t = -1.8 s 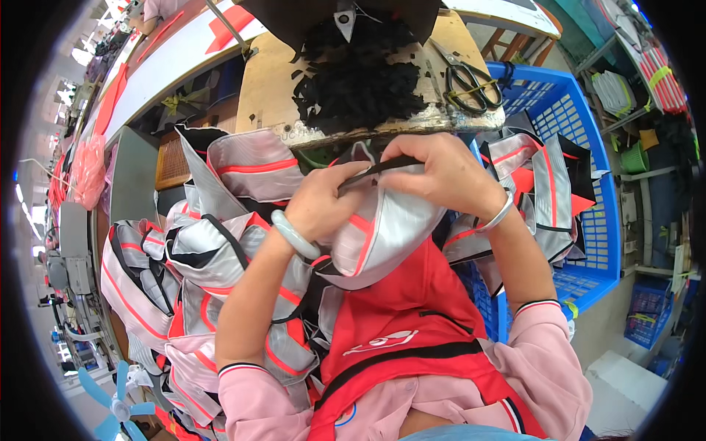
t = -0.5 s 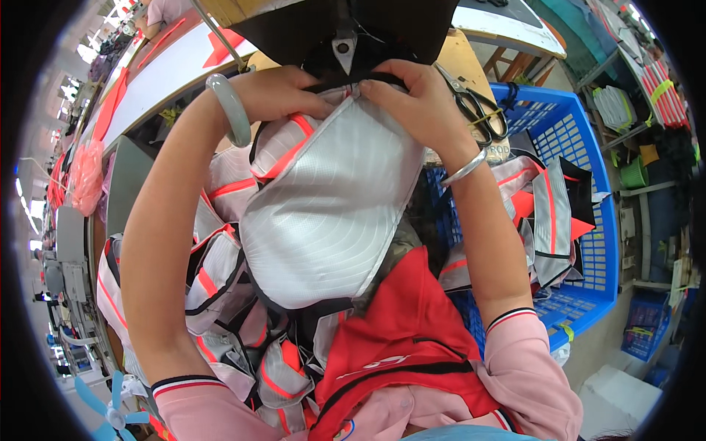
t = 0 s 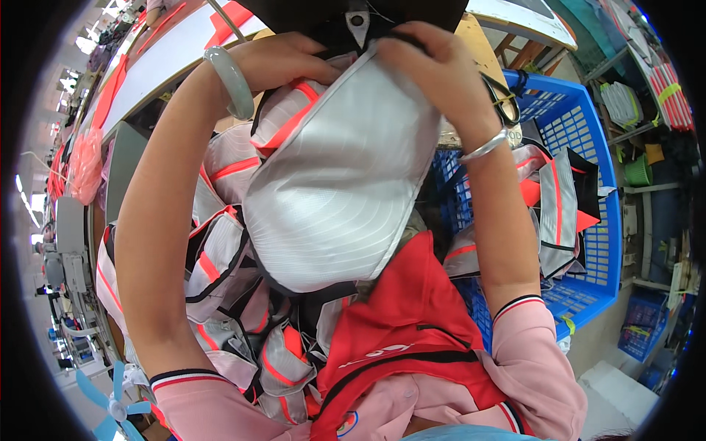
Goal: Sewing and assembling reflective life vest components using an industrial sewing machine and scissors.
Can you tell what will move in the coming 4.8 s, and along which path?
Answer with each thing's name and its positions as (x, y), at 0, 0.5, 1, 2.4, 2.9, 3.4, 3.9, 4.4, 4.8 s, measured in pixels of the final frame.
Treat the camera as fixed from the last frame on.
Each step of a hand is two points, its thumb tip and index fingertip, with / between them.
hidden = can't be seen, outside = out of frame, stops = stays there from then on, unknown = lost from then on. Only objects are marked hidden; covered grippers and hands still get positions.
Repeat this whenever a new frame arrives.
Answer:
grey vest piece with neon-red stripes: (336, 176) (385, 253) (431, 289) (358, 174) (349, 175) (347, 175) (346, 188) (347, 180) (346, 172)
left hand: (337, 75)/(334, 79) (427, 210)/(405, 209) (426, 222)/(418, 224) (318, 85)/(315, 89) (312, 69)/(313, 76) (305, 82)/(308, 88) (329, 101)/(324, 95) (322, 85)/(320, 89) (322, 76)/(322, 81)
right hand: (386, 47)/(387, 38) (392, 275)/(383, 248) (415, 261)/(415, 250) (384, 72)/(400, 79) (379, 60)/(397, 72) (398, 95)/(413, 104) (385, 73)/(379, 81) (372, 54)/(368, 66) (388, 33)/(384, 47)

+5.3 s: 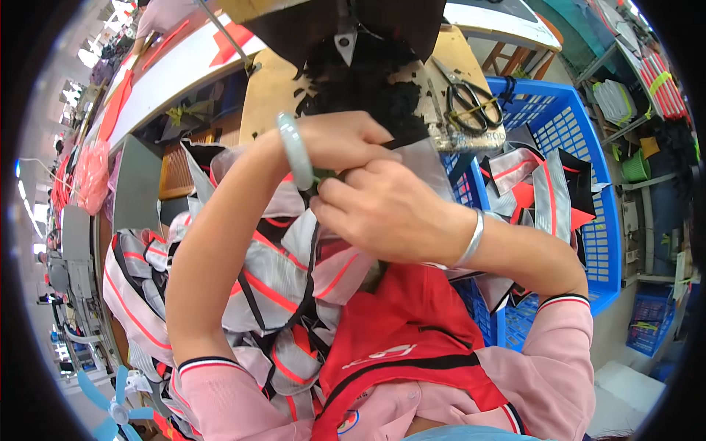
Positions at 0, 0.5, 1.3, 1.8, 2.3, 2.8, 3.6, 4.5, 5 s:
grey vest piece with neon-red stripes: (364, 226) (398, 249) (369, 195) (357, 173) (404, 249) (411, 249) (420, 204) (410, 166) (475, 219)
grey vest piece with neon-red stripes: hidden hidden hidden hidden (265, 238) (303, 279) (306, 217) (296, 178) (292, 190)
left hand: (397, 162)/(363, 170) (393, 194)/(396, 170) (309, 110)/(309, 107) (300, 77)/(302, 78) (347, 151)/(343, 133) (390, 222)/(382, 189) (314, 147)/(313, 144) (304, 78)/(307, 78) (296, 102)/(298, 104)
right hand: (348, 220)/(345, 212) (400, 206)/(399, 194) (389, 98)/(394, 93) (370, 62)/(372, 61) (538, 202)/(538, 189) (401, 216)/(397, 181) (410, 115)/(416, 119) (383, 61)/(392, 79) (568, 140)/(563, 149)

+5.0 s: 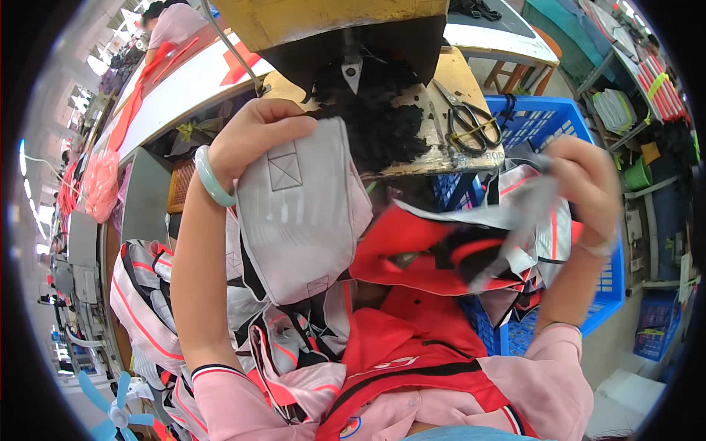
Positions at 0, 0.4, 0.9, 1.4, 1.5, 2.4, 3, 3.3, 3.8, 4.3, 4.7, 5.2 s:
black-handled scissors: (466, 118) (466, 118) (460, 112) (441, 183) (417, 197) (450, 133) (455, 114) (468, 128) stops
grey vest piece with neon-red stripes: (474, 237) (508, 217) (542, 196) stops
grey vest piece with neon-red stripes: (300, 209) (312, 221) (316, 224) (321, 223) (322, 222) (313, 205) (319, 202) (356, 212) (359, 280) (352, 256) (351, 208) (346, 184)
left hand: (305, 127)/(306, 128) (327, 157)/(327, 150) (330, 150)/(333, 147) (336, 145)/(337, 143) (338, 146)/(339, 144) (317, 112)/(321, 111) (326, 110)/(331, 108) (395, 179)/(380, 169) (386, 265)/(387, 236) (360, 215)/(349, 206) (343, 143)/(343, 138) (332, 107)/(334, 104)

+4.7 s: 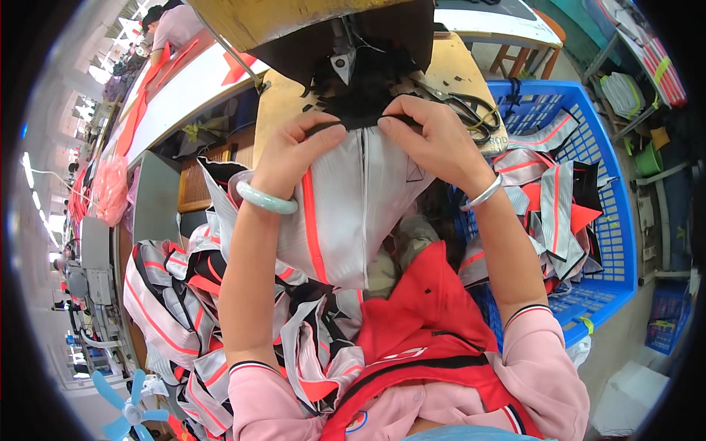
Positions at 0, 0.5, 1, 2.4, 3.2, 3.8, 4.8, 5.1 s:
grey vest piece with neon-red stripes: (353, 198) (348, 174) (347, 162) (378, 204) (372, 179) (410, 249) (394, 212) (374, 183)
left hand: (341, 134)/(342, 129) (330, 99)/(333, 96) (313, 85)/(318, 84) (350, 144)/(345, 136) (332, 97)/(334, 95) (444, 176)/(419, 181) (299, 157)/(297, 165) (298, 117)/(298, 135)
right hand: (388, 127)/(391, 123) (376, 92)/(379, 91) (378, 81)/(380, 82) (390, 121)/(391, 114) (369, 83)/(370, 83) (392, 234)/(389, 223) (401, 133)/(405, 129) (375, 99)/(383, 100)

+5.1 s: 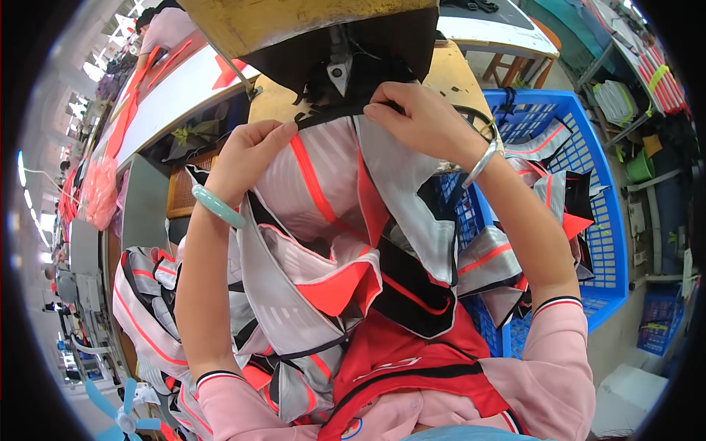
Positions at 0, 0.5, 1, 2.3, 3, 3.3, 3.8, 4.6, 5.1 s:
grey vest piece with neon-red stripes: (370, 198) (366, 182) (440, 257) (442, 219) (433, 204) (462, 237) (573, 206) (546, 188) (546, 188)
grey vest piece with neon-red stripes: (281, 292) (281, 292) (281, 292) (306, 220) (296, 202) (296, 223) (368, 267) (348, 267) (335, 216)
left hand: (291, 128)/(291, 146) (282, 106)/(290, 119) (340, 235)/(348, 215) (310, 141)/(296, 138) (298, 100)/(293, 94) (298, 137)/(292, 134) (395, 213)/(384, 193) (366, 217)/(351, 199) (335, 136)/(335, 126)
right hand: (373, 111)/(380, 112) (365, 88)/(370, 88) (609, 181)/(607, 169) (395, 114)/(417, 113) (376, 77)/(397, 75) (454, 148)/(469, 143) unknown

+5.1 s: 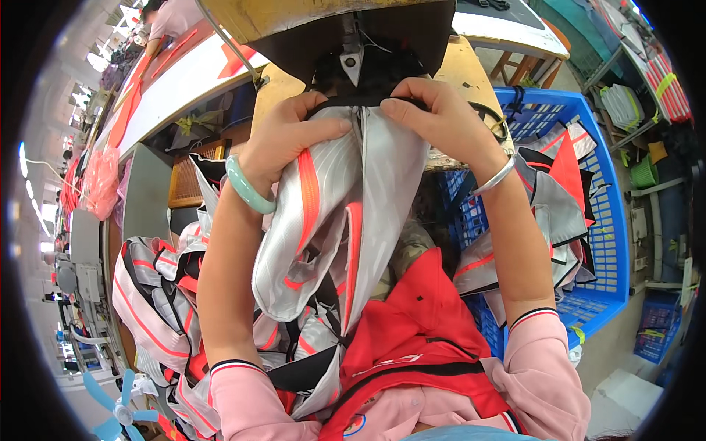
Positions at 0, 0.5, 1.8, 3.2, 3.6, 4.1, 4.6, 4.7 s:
grey vest piece with neon-red stripes: (342, 209) (340, 199) (426, 277) (360, 177) (367, 180) (439, 273) (404, 262) (389, 272)
left hand: (345, 127)/(344, 117) (342, 102)/(343, 97) (409, 216)/(411, 181) (316, 100)/(307, 107) (317, 122)/(309, 122) (422, 247)/(432, 206) (321, 246)/(324, 246) (296, 218)/(290, 227)
right hand: (388, 108)/(395, 112) (383, 86)/(388, 92) (425, 207)/(425, 191) (372, 106)/(380, 87) (414, 123)/(417, 103) (421, 223)/(412, 188) (445, 195)/(458, 184) (437, 188)/(454, 181)

